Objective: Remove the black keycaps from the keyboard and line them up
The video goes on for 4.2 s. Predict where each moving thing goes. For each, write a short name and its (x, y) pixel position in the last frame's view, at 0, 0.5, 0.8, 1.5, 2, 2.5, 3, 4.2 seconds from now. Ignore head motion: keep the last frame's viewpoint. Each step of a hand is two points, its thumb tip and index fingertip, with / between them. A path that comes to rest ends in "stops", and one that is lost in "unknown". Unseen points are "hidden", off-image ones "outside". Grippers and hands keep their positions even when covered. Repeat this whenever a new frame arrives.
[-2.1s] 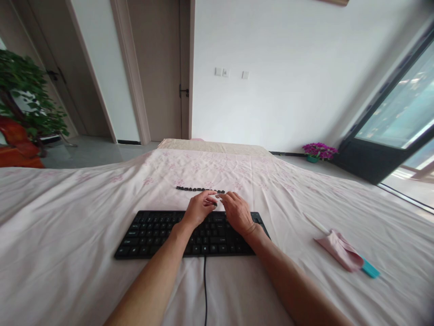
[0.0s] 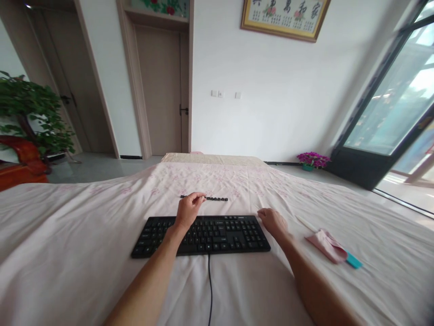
black keyboard: (202, 235) (206, 235) (206, 235) (212, 234) (215, 235) (215, 235) (220, 234) (223, 234)
wire keycap puller: (202, 197) hidden hidden hidden hidden hidden hidden (176, 203)
left hand: (203, 198)/(206, 196) (155, 220)/(159, 214) (155, 221)/(158, 215) (158, 222)/(163, 216) (160, 221)/(167, 216) stops
right hand: (259, 212)/(259, 215) (261, 217)/(259, 219) (261, 217)/(258, 219) (263, 216)/(261, 216) (268, 216)/(266, 215) (268, 216)/(266, 215) (273, 216)/(270, 214) (178, 197)/(175, 203)

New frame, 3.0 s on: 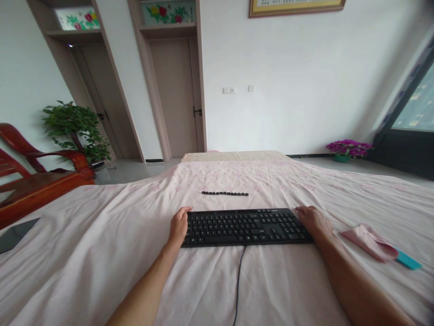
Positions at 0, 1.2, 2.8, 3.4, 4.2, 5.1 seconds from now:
wire keycap puller: hidden (200, 197) (189, 201) (190, 205) (188, 208) (189, 204)
right hand: (299, 211)/(296, 209) (202, 191)/(199, 198) (185, 206)/(184, 213) (187, 208)/(186, 213) (189, 206)/(183, 208) (189, 210)/(188, 210)

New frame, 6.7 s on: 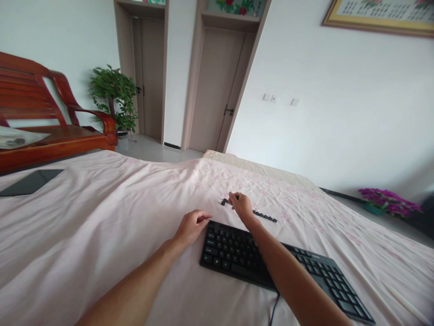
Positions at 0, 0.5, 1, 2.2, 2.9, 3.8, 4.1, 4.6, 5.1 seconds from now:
wire keycap puller: (236, 197) (228, 213) (230, 217) (228, 220) (228, 216) (231, 202) (231, 202) (235, 201) (232, 213)
black keycap: hidden hidden hidden hidden (221, 216) (227, 205) stops
left hand: (208, 220)/(212, 217) (211, 223)/(215, 222) (216, 226)/(218, 226) (213, 226)/(216, 215) (214, 222)/(213, 210) (208, 221)/(214, 217) (208, 221)/(214, 218) (208, 221)/(214, 218) (214, 223)/(218, 222)
right hand: (230, 194)/(229, 202) (229, 207)/(222, 212) (221, 218)/(219, 225) (229, 220)/(222, 221) (224, 214)/(223, 217) (230, 202)/(229, 204) (230, 202)/(229, 203) (232, 197)/(231, 203) (235, 204)/(224, 208)

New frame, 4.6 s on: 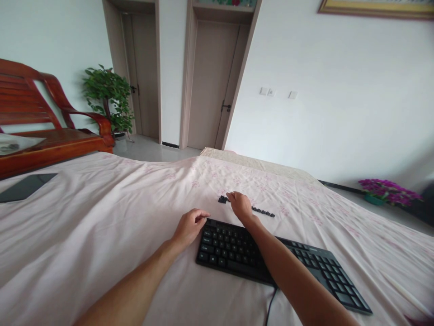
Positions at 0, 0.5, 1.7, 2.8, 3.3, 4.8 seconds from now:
wire keycap puller: (232, 197) (227, 210) (237, 220) (224, 216) (236, 202) (237, 218)
black keycap: hidden hidden hidden (217, 218) (231, 203) hidden
left hand: (204, 219)/(210, 216) (209, 221)/(214, 220) (221, 232)/(223, 231) (214, 223)/(215, 214) (210, 221)/(215, 214) (211, 223)/(217, 217)
right hand: (229, 194)/(228, 199) (230, 201)/(219, 205) (231, 217)/(221, 228) (222, 215)/(221, 218) (235, 201)/(234, 203) (234, 204)/(226, 207)

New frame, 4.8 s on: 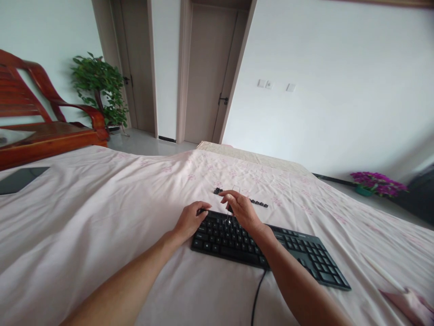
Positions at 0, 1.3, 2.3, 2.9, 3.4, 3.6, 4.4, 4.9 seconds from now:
wire keycap puller: (231, 207) (229, 207) (229, 215) (221, 211) (229, 204) (237, 196) (233, 195) (237, 190)
black keycap: hidden hidden hidden (213, 209) (222, 205) (230, 197) stops
left hand: (205, 212)/(212, 207) (217, 224)/(220, 223) (219, 216)/(222, 213) (216, 213)/(215, 197) (214, 212)/(213, 194) (210, 207)/(210, 195) (210, 208)/(213, 199) (211, 208)/(214, 202)
right hand: (227, 194)/(220, 198) (219, 209)/(218, 220) (230, 208)/(223, 215) (219, 208)/(219, 209) (226, 204)/(227, 205) (234, 197)/(235, 199) (232, 195)/(232, 196) (237, 183)/(231, 194)

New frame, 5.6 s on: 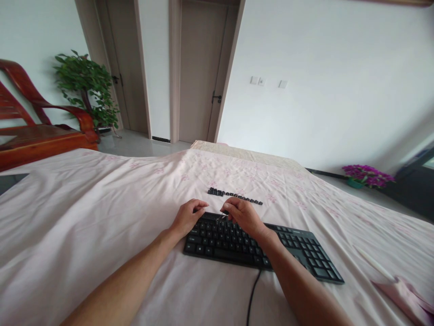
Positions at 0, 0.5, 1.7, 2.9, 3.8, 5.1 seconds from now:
wire keycap puller: (228, 212) (218, 214) (229, 218) (236, 200) (231, 194) (233, 189)
left hand: (203, 210)/(208, 206) (203, 210)/(208, 207) (214, 222)/(220, 215) (201, 205)/(202, 196) (200, 207)/(204, 200) (200, 207)/(205, 203)
right hand: (225, 204)/(223, 212) (214, 210)/(214, 219) (229, 214)/(221, 219) (232, 200)/(232, 202) (230, 195)/(230, 196) (230, 192)/(220, 191)

